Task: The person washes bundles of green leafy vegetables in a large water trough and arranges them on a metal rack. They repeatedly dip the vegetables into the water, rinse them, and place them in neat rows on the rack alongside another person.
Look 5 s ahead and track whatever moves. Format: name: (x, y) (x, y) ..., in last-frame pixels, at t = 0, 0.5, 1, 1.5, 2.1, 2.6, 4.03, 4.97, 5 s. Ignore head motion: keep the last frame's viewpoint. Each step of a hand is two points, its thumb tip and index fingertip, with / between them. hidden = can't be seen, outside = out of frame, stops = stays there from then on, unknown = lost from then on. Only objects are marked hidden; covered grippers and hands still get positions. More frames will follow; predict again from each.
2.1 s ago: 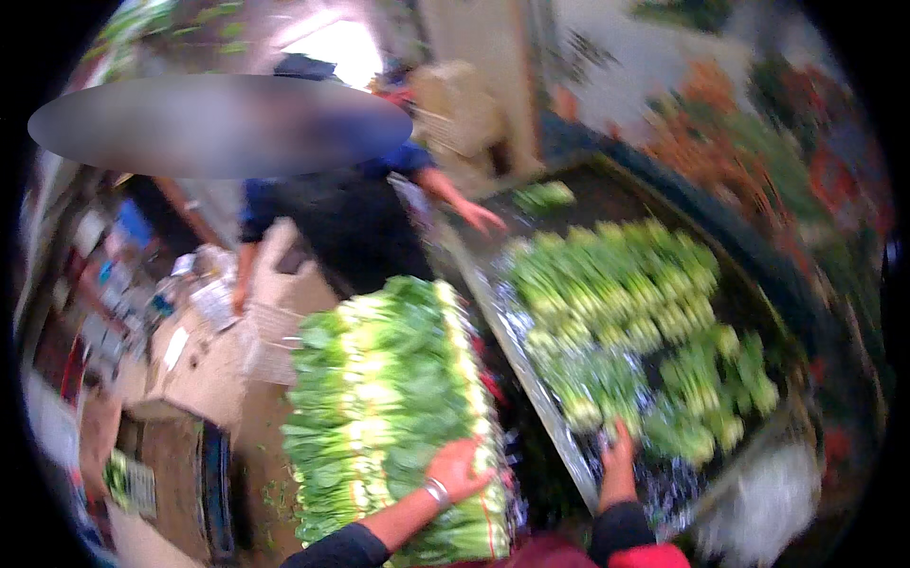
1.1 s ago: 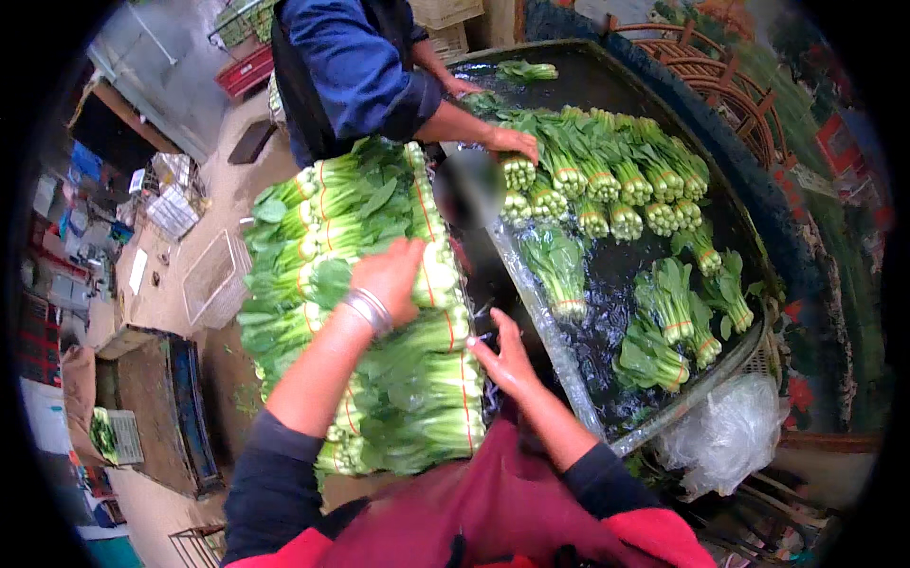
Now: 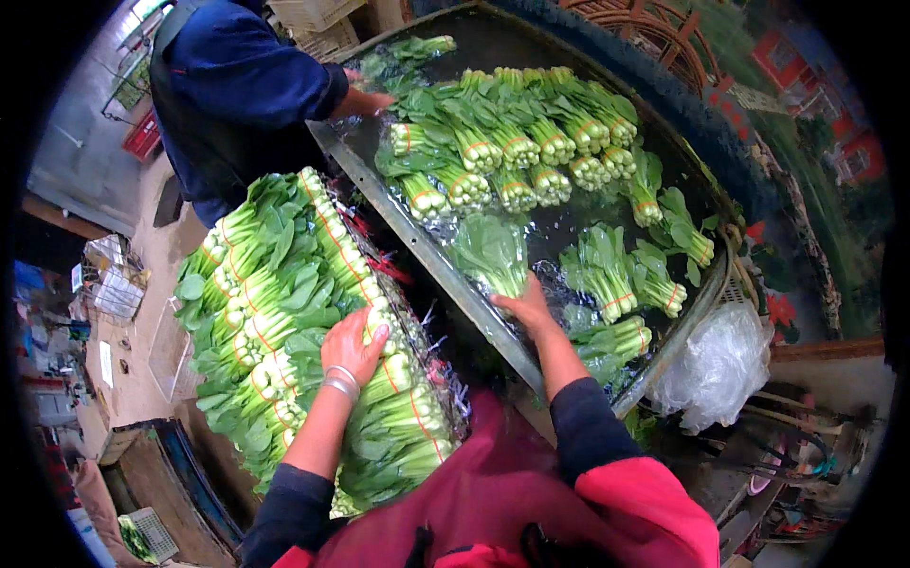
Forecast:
bundle of bok choy: (495, 257) (539, 305) (242, 251) (344, 284) (353, 327) (348, 328) hidden hidden hidden
bundle of bok choy: (603, 273) (603, 273) (603, 273) (603, 273) (603, 273) (617, 250) (332, 244) hidden hidden
bundle of bok choy: hidden hidden hidden (510, 238) (510, 238) (510, 238) (510, 238) (529, 295) (529, 298)
left hand: (387, 327)/(368, 308) (446, 355)/(435, 272) (289, 276)/(241, 173) (360, 305)/(359, 254) (356, 278)/(347, 274) (353, 274)/(348, 266) (348, 273)/(340, 233) (387, 262)/(369, 208) (403, 287)/(395, 217)
right hand: (495, 295)/(525, 271) (548, 279)/(543, 298) (400, 285)/(412, 262) (385, 343)/(394, 305) (382, 347)/(391, 312) (567, 332)/(574, 285) (359, 293)/(372, 269) (531, 273)/(513, 299) (528, 273)/(510, 300)

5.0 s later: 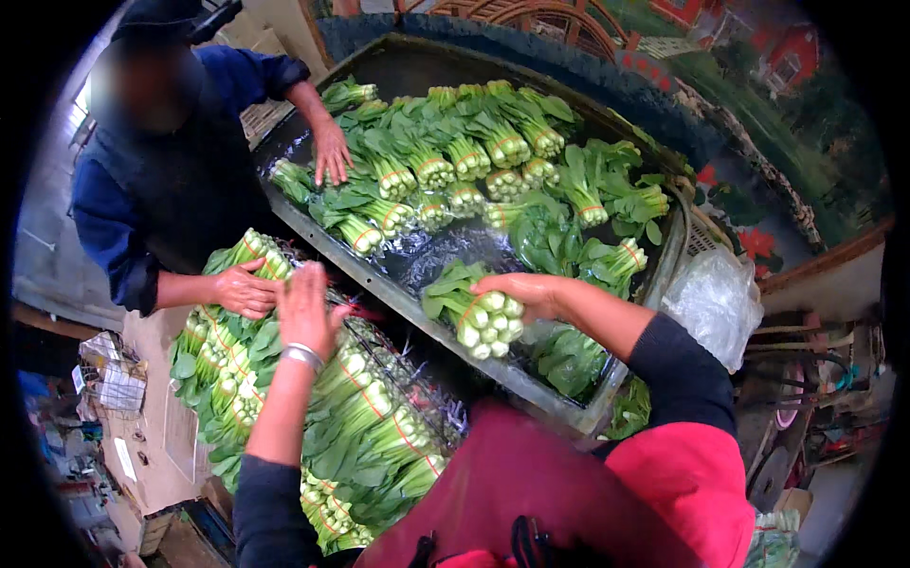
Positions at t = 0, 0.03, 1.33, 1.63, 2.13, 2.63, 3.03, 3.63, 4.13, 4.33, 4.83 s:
bundle of bok choy: (473, 308) (472, 311) (278, 301) (287, 315) (281, 297) hidden hidden hidden hidden hidden hidden
bundle of bok choy: (572, 359) (572, 359) (572, 359) (572, 359) (568, 346) (569, 332) (465, 366) outside outside (310, 555) (322, 534)
left hand: (345, 308)/(317, 265) (362, 327)/(338, 268) (280, 299)/(275, 302) (268, 304)/(254, 290) (275, 301)/(262, 273) (330, 464)/(303, 438) (458, 454)/(364, 399) outside (362, 537)/(342, 528) (347, 535)/(329, 529) (300, 525)/(293, 514)
right hand: (471, 287)/(465, 315) (467, 288)/(461, 317) (313, 331)/(332, 308) (360, 335)/(361, 312) (575, 332)/(611, 333) (581, 316)/(583, 319) (480, 372)/(474, 321) (325, 551)/(273, 541) (325, 553)/(272, 543) (333, 549)/(288, 538) (329, 539)/(305, 530)

